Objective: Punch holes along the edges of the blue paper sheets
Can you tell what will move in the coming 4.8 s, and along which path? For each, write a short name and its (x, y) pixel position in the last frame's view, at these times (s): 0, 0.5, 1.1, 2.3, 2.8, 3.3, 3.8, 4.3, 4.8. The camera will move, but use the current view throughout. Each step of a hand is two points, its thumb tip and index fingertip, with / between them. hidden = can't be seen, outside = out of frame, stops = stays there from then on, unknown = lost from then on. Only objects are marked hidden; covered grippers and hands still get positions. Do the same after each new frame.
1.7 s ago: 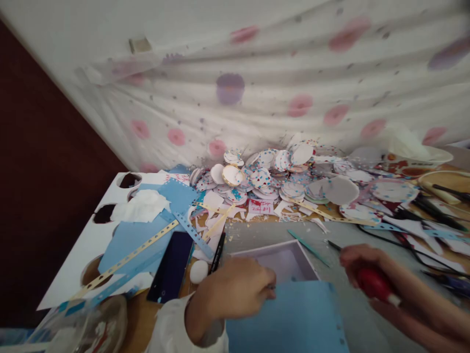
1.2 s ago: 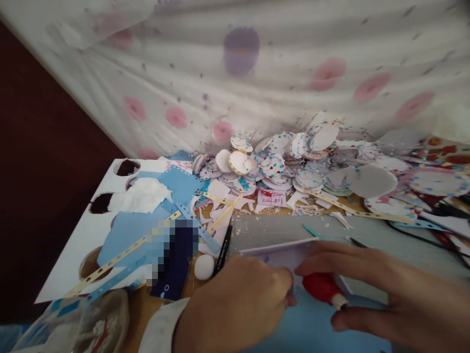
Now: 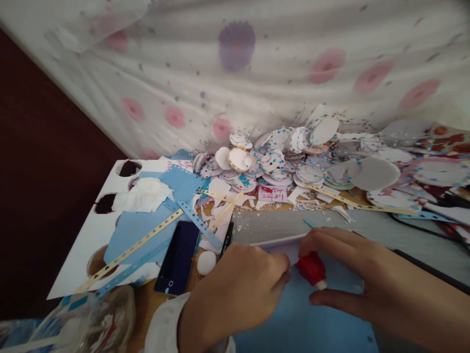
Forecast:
blue paper sheet with punched edges: (305, 326) (305, 327) (301, 331) outside (301, 345) (300, 351) (299, 352) (293, 337) (292, 345)
small red craft punch: (311, 268) (305, 262) (305, 274) (299, 273) (306, 276) (307, 277) (303, 278) (310, 277) (313, 279)
left hand: (287, 277)/(282, 286) (286, 277)/(280, 285) (282, 279)/(275, 289) (327, 311)/(301, 283) (301, 322)/(289, 276) (309, 323)/(297, 269) (336, 318)/(296, 278) (305, 311)/(295, 267) (307, 311)/(294, 263)
right hand: (303, 289)/(313, 277) (302, 280)/(300, 270) (310, 301)/(307, 282) (308, 286)/(301, 283) (308, 298)/(305, 288) (310, 296)/(299, 288) (316, 294)/(304, 288) (311, 302)/(309, 289) (314, 298)/(318, 294)

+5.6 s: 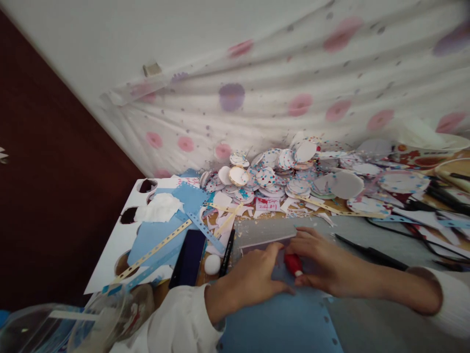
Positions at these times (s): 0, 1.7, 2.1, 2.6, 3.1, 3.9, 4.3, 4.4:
blue paper sheet with punched edges: (279, 319) hidden (281, 320) (275, 327) (279, 321) (276, 319) (267, 326) (267, 327)
small red craft punch: (293, 263) (292, 263) (294, 254) (308, 254) (312, 266) (306, 261) (311, 258) (312, 257)
right hand: (293, 283)/(289, 271) (297, 277)/(290, 270) (294, 263)/(284, 254) (307, 262)/(297, 256) (293, 267)/(295, 275) (294, 258)/(292, 266) (293, 257)/(289, 260) (294, 256)/(290, 257)

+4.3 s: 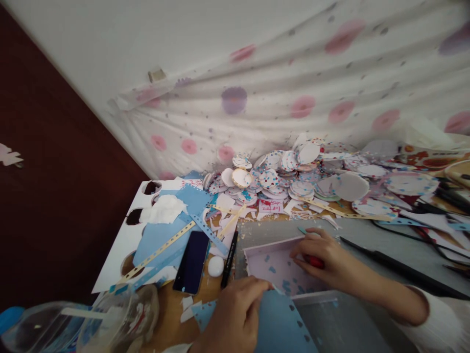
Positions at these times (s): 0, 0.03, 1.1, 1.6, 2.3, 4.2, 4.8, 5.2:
blue paper sheet with punched edges: (270, 329) (270, 329) (267, 286) (274, 284) (261, 287) (265, 292) (269, 295) (262, 291)
small red craft punch: (315, 261) (315, 260) (309, 254) (309, 251) (315, 250) (292, 249) (300, 252) (282, 249)
teal tweezers: (302, 231) (302, 231) hidden hidden hidden hidden (330, 241) (329, 243)
left hand: (256, 296)/(276, 288) (255, 297)/(273, 288) (294, 260)/(300, 244) (291, 244)/(293, 251) (300, 268)/(275, 264) (302, 266)/(282, 254) (310, 271)/(287, 252) (289, 263)/(271, 256)
right hand: (297, 259)/(292, 262) (298, 258)/(293, 259) (311, 258)/(304, 227) (314, 256)/(306, 226) (307, 259)/(301, 237) unknown

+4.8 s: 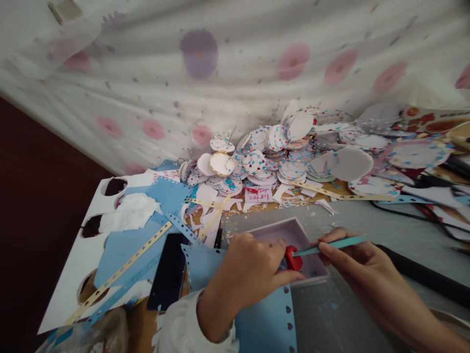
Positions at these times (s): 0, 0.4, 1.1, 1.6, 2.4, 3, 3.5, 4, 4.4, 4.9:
blue paper sheet with punched edges: (257, 319) (249, 314) (241, 315) outside outside outside outside outside outside outside
small red craft punch: (293, 258) (272, 256) (268, 258) (270, 290) (300, 248) (329, 226) stops
shallow pale pink box: (286, 250) (286, 250) (286, 250) (272, 247) (258, 257) stops
teal tweezers: (332, 245) (330, 247) (343, 240) (322, 273) (337, 276) (350, 279) (374, 287) stops
left hand: (305, 280)/(277, 256) (280, 272)/(259, 262) (278, 275)/(255, 266) (294, 331)/(266, 294) outside/(283, 321) (339, 297)/(337, 265) (275, 294)/(282, 296) (288, 320)/(291, 303) (271, 339)/(269, 302) outside/(256, 310)
right hand: (319, 243)/(322, 248) (315, 248)/(317, 250) (333, 238)/(324, 237) (306, 268)/(308, 271) (299, 259)/(295, 249) (348, 285)/(336, 263) (353, 306)/(338, 295) (330, 326)/(295, 313) (328, 336)/(299, 309) outside/(314, 321)

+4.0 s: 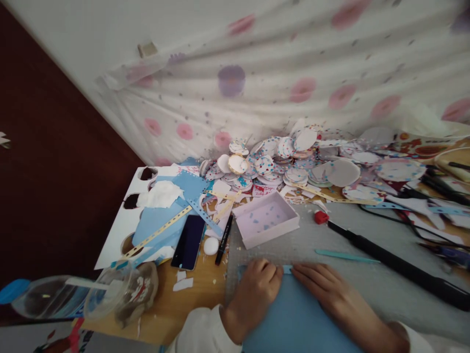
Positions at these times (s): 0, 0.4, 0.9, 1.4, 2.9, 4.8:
blue paper sheet with punched edges: (292, 319) (289, 310) (288, 308) (288, 308) (255, 307) (258, 308)
long black craft knife: (400, 264) (400, 264) (400, 264) (400, 264) hidden (380, 345)
narrow blue punched paper strip: hidden hidden hidden hidden (280, 270) (287, 284)
left hand: (280, 278)/(284, 270) (266, 292)/(267, 268) (254, 308)/(256, 270) (296, 311)/(272, 266) (290, 276)/(266, 245) (302, 300)/(270, 253)
right hand: (311, 283)/(286, 272) (309, 291)/(290, 274) (315, 307)/(299, 273) (318, 311)/(306, 274) unknown

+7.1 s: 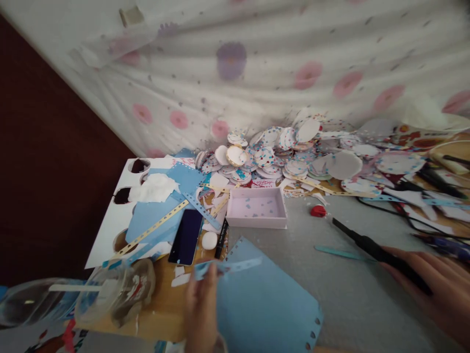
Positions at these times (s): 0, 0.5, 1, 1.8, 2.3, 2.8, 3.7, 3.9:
blue paper sheet with punched edges: (261, 299) (261, 299) (261, 299) (267, 299) hidden hidden (323, 304) (324, 305)
small red craft punch: (318, 211) (318, 211) (318, 211) (318, 211) (318, 211) (316, 208) (323, 244) (304, 255)
shallow pale pink box: (256, 208) (256, 208) (256, 208) (278, 226) (298, 268) (294, 254) stops
long black craft knife: hidden (411, 265) (410, 249) stops

